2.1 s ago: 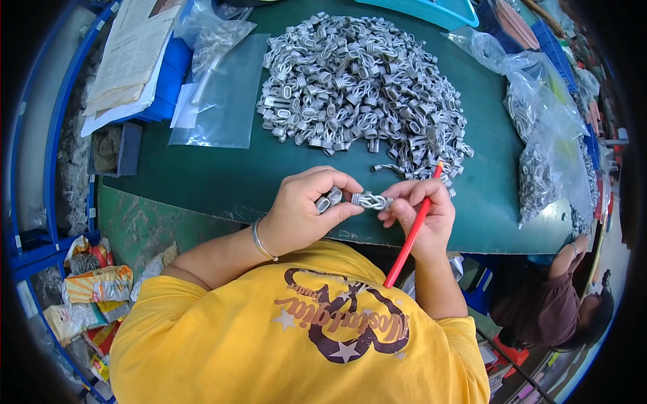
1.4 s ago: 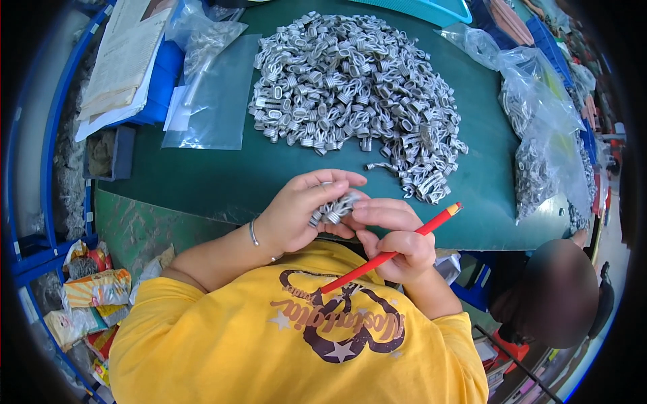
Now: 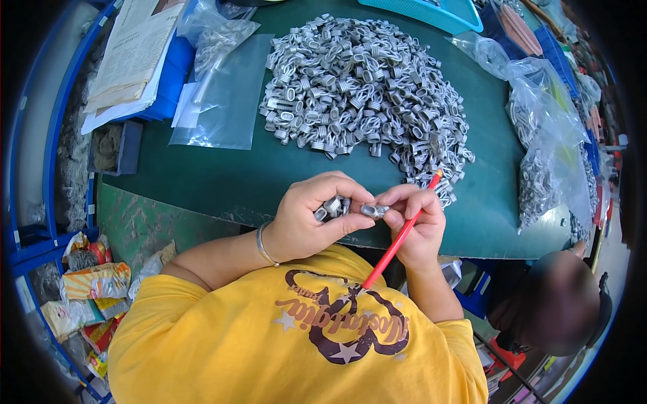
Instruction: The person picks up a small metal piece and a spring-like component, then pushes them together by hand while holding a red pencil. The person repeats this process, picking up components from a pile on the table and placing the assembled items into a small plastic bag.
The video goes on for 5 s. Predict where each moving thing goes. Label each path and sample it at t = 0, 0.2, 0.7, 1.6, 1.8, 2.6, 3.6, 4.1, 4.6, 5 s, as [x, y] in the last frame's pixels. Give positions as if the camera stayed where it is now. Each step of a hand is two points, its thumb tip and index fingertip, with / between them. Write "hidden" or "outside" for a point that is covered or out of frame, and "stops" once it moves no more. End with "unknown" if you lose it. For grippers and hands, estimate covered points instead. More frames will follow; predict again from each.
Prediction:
red pencil: [402, 233] [417, 232] [433, 211] [416, 231] [411, 233] [422, 203] [416, 230] [418, 238] [431, 204] [426, 223]
handful of metal pieces: [332, 208] [330, 200] [321, 185] [331, 200] [333, 209] [333, 195] [338, 203] [339, 204] [335, 200] [333, 197]
knotted metal piece: [373, 210] [387, 202] hidden hidden hidden hidden hidden hidden hidden hidden
knotted metal piece: hidden hidden [423, 188] [374, 202] [375, 210] hidden hidden hidden hidden hidden
knotted metal piece: hidden hidden hidden hidden hidden [412, 183] [383, 201] hidden hidden hidden
knotted metal piece: hidden hidden hidden hidden hidden hidden hidden hidden [396, 175] [376, 200]
left hand: [365, 217]/[365, 200] [361, 213]/[364, 196] [339, 168]/[336, 168] [360, 214]/[360, 195] [368, 222]/[370, 202] [356, 190]/[354, 178] [367, 216]/[370, 197] [355, 196]/[363, 189] [365, 202]/[363, 189] [364, 211]/[364, 192]
right hand: [386, 211]/[409, 212] [393, 214]/[428, 216] [415, 194]/[436, 200] [397, 201]/[414, 202] [388, 213]/[411, 209] [411, 195]/[421, 189] [391, 208]/[420, 216] [387, 211]/[411, 219] [407, 183]/[426, 192] [416, 189]/[431, 195]

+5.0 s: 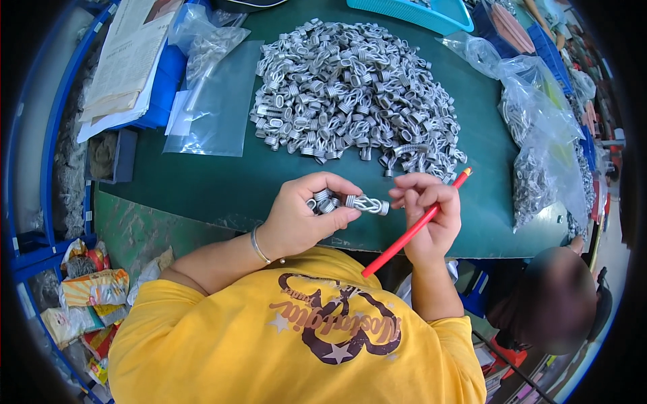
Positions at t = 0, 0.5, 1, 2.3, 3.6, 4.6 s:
red pencil: [417, 226] [398, 233] [398, 244] [457, 301] [427, 205] [416, 196]
handful of metal pieces: [323, 202] [325, 205] [337, 218] hidden hidden hidden
knotted metal piece: hidden hidden hidden hidden [388, 173] [377, 154]
left hand: [354, 215]/[354, 196] [356, 217]/[357, 196] [351, 188]/[365, 190] [359, 189]/[378, 193] [364, 186]/[369, 162] [355, 162]/[364, 155]
right hand: [407, 192]/[422, 198] [380, 212]/[399, 210] [360, 219]/[393, 231] [461, 281]/[462, 284] [402, 174]/[420, 173] [388, 170]/[428, 164]

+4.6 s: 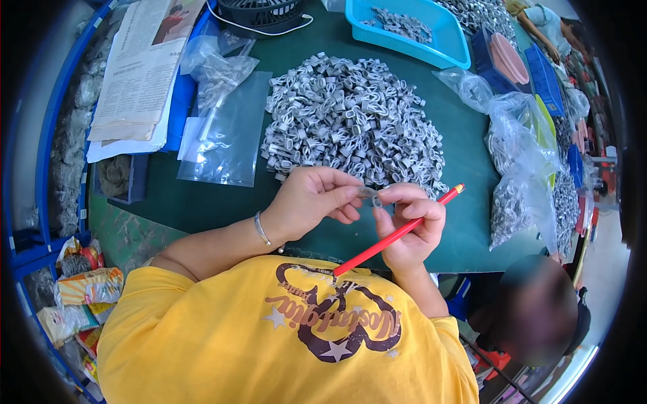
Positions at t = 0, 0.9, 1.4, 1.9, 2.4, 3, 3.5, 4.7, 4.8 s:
red pencil: [398, 233] [416, 226] [400, 227] [392, 232] [386, 201] [500, 148] [395, 192] [407, 220] [405, 220]
knotted metal piece: [370, 195] hidden hidden [319, 211] hidden hidden hidden hidden hidden
knotted metal piece: hidden [391, 207] [380, 205] [359, 189] [361, 179] hidden hidden hidden hidden
left hand: [351, 197]/[358, 191] [355, 215]/[361, 201] [355, 213]/[358, 196] [343, 179]/[360, 183] [319, 139]/[375, 172] [300, 183]/[295, 151] [306, 195]/[309, 168] [355, 199]/[361, 184] [354, 196]/[360, 182]
right hand: [378, 211]/[410, 209] [389, 207]/[409, 219] [385, 207]/[403, 206] [361, 216]/[384, 217] [378, 191]/[377, 175] [498, 134]/[502, 135] [385, 182]/[388, 181] [384, 190]/[405, 205] [379, 195]/[402, 206]

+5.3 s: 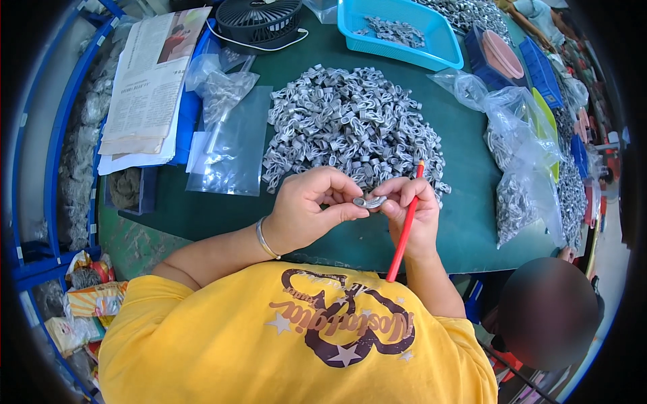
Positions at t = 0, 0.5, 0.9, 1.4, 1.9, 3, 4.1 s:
red pencil: [407, 222] [386, 231] [434, 186] [350, 231] [489, 159] [397, 211] [399, 223]
knotted metal piece: hidden hidden hidden hidden hidden [356, 186] [364, 197]
left hand: [355, 211]/[354, 192] [351, 207]/[361, 197] [338, 192]/[348, 180] [341, 165]/[369, 157] [321, 171]/[329, 171] [342, 198]/[345, 185] [342, 200]/[348, 189]
right hand: [386, 201]/[404, 199] [362, 217]/[376, 221] [427, 167]/[437, 174] [380, 192]/[380, 180] [483, 137]/[493, 144] [384, 185]/[398, 186] [369, 208]/[409, 204]

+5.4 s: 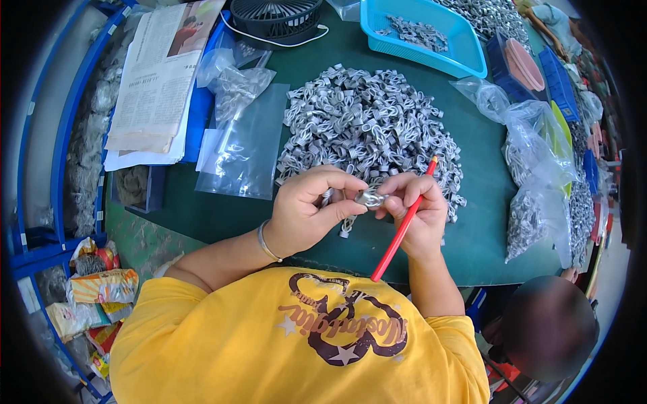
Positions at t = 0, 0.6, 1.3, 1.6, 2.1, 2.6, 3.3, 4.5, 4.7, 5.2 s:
red pencil: [405, 221] [408, 239] [390, 159] [398, 187] [396, 169] [398, 167] [422, 218] [409, 243] [405, 260] [396, 201]
knotted metal piece: hidden hidden hidden hidden hidden hidden [389, 178] [378, 206] [350, 218] hidden
small handful of metal pieces: [328, 196] [338, 197] hidden hidden hidden hidden [316, 198] [328, 199] [327, 221] [319, 201]
left hand: [359, 205]/[359, 185] [359, 197]/[372, 188] outside outside outside outside [361, 242]/[359, 192] [360, 208]/[367, 195] [349, 194]/[364, 194] [346, 198]/[349, 200]
right hand: [386, 200]/[406, 201] [374, 223]/[418, 226] [373, 148]/[384, 151] [378, 170]/[393, 177] [386, 158]/[397, 156] [385, 157]/[397, 150] [398, 189]/[429, 184] [381, 219]/[416, 227] [384, 224]/[407, 239] [389, 193]/[395, 192]

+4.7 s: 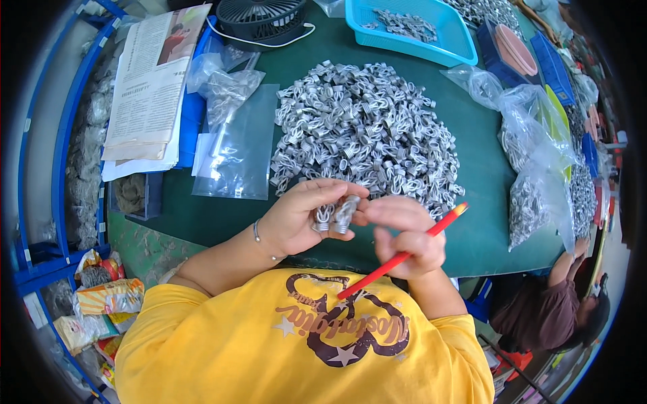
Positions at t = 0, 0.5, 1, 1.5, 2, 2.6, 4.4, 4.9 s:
red pencil: [403, 254] [393, 195] [407, 220] [406, 223] [407, 225] [401, 222] [487, 220] [558, 208]
knotted metal piece: hidden hidden [371, 195] [364, 202] [370, 195] [367, 198] [480, 174] [563, 185]
small handful of metal pieces: [323, 217] [314, 198] [328, 201] [320, 200] [317, 198] [315, 199] [347, 220] hidden
left hand: [343, 189]/[359, 189] [341, 193]/[344, 195] [356, 208]/[359, 196] [352, 208]/[351, 194] [350, 205]/[352, 188] [349, 207]/[346, 198] [381, 246]/[386, 246] unknown
right hand: [380, 217]/[404, 232] [385, 187]/[391, 185] [379, 198]/[406, 206] [387, 202]/[406, 198] [378, 211]/[415, 208] [380, 206]/[409, 202] [490, 185]/[500, 192] [573, 190]/[576, 191]

